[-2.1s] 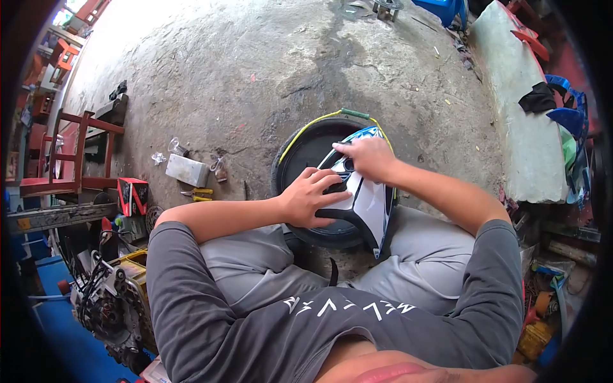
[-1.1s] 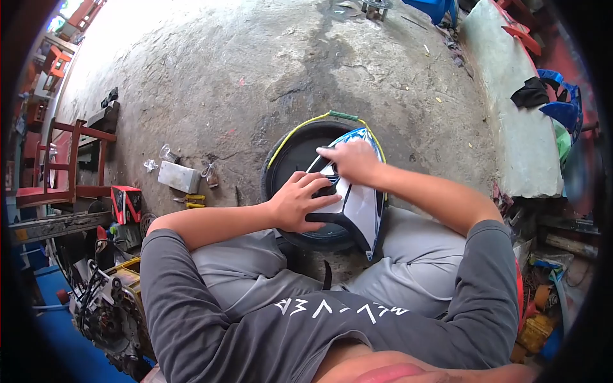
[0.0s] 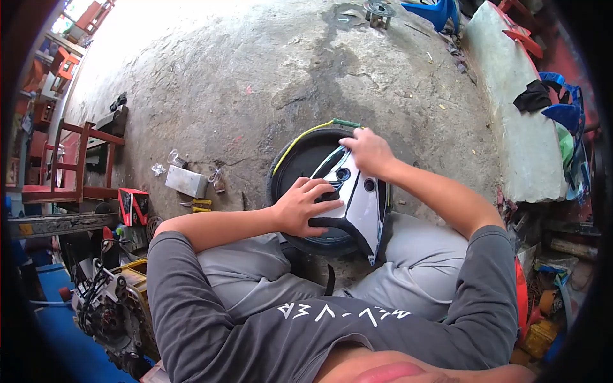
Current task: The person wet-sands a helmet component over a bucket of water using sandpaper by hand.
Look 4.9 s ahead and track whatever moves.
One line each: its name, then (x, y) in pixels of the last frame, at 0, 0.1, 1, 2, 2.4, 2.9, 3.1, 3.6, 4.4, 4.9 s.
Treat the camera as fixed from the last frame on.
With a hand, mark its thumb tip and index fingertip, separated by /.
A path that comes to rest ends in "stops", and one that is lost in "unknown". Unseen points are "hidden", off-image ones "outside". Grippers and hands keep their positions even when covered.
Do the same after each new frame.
small piece of sandpaper: (349, 139) (350, 139) (349, 141) (351, 140) (344, 145) (340, 148) (343, 145) (343, 146) (352, 138) (342, 147)

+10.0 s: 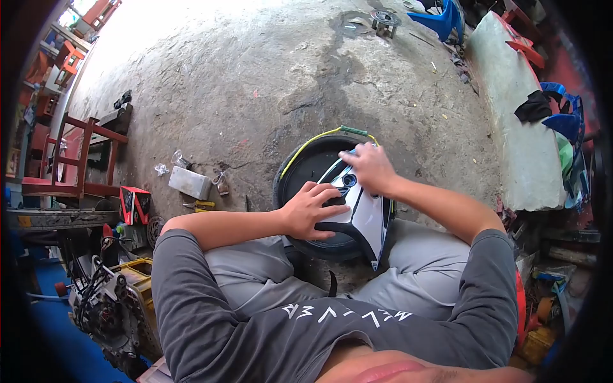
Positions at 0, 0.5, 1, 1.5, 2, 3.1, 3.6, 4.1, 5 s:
right hand: (356, 167)/(343, 155) (355, 169)/(342, 160) (358, 165)/(345, 153) (355, 168)/(341, 157) (362, 160)/(348, 150) (356, 169)/(344, 158) (358, 162)/(346, 152) (354, 168)/(344, 161) (349, 171)/(337, 166)

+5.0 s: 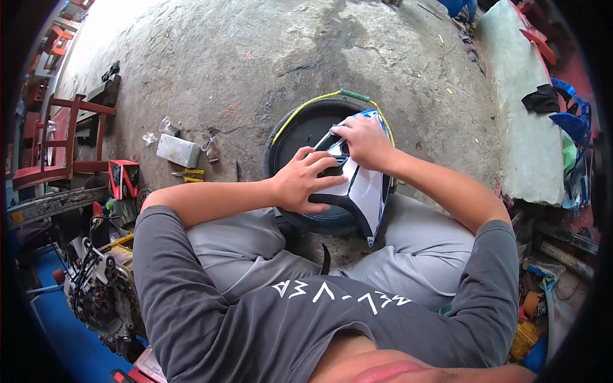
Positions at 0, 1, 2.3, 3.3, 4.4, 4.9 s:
right hand: (348, 139)/(335, 132) (345, 141)/(331, 135) (364, 125)/(352, 114) (359, 127)/(348, 118) (362, 124)/(351, 116) (360, 131)/(350, 120)

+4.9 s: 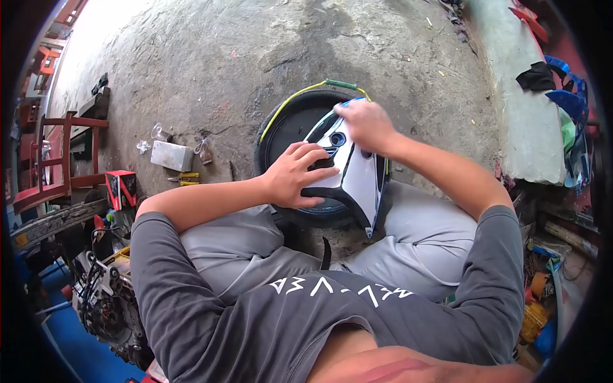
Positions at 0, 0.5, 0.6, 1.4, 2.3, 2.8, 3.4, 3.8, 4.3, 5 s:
right hand: (349, 120)/(338, 110) (342, 131)/(329, 122) (349, 121)/(335, 110) (343, 122)/(331, 114) (346, 117)/(333, 111) (345, 121)/(335, 113) (337, 129)/(324, 120) (340, 123)/(328, 114) (334, 130)/(324, 125) (334, 132)/(323, 125)

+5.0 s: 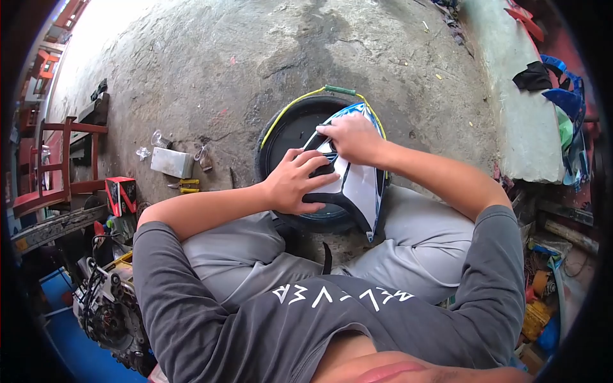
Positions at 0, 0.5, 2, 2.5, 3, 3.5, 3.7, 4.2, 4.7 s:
right hand: (334, 138)/(322, 131) (342, 124)/(329, 118) (344, 124)/(332, 116) (336, 134)/(322, 128) (346, 122)/(336, 113) (337, 138)/(323, 128) (344, 123)/(334, 115) (335, 143)/(321, 135) (344, 124)/(334, 115)

